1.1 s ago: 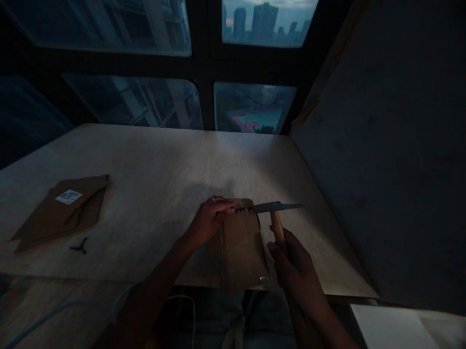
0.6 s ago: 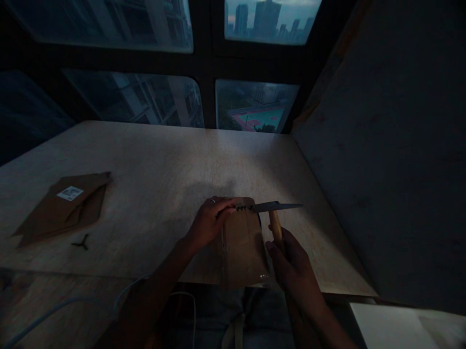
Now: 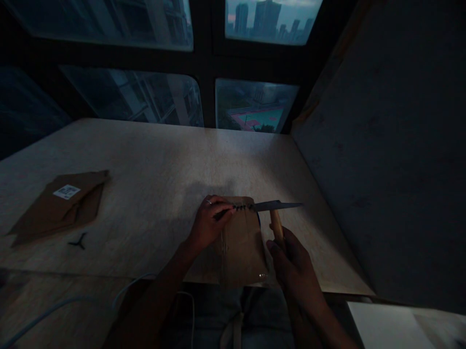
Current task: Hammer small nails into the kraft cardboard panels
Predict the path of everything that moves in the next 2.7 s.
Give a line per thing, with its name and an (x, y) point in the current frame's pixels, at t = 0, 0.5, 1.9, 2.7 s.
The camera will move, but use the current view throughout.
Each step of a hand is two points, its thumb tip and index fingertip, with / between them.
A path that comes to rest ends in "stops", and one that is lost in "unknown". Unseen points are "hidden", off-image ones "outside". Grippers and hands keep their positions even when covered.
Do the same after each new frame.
wooden-handled hammer: (276, 222) (270, 202) (271, 214) (267, 214)
left hand: (233, 209)/(235, 209) (232, 210)/(234, 209) (232, 215)/(234, 204) (198, 219)/(199, 210)
right hand: (271, 241)/(268, 232) (274, 223)/(262, 211) (272, 228)/(263, 217) (270, 236)/(260, 218)

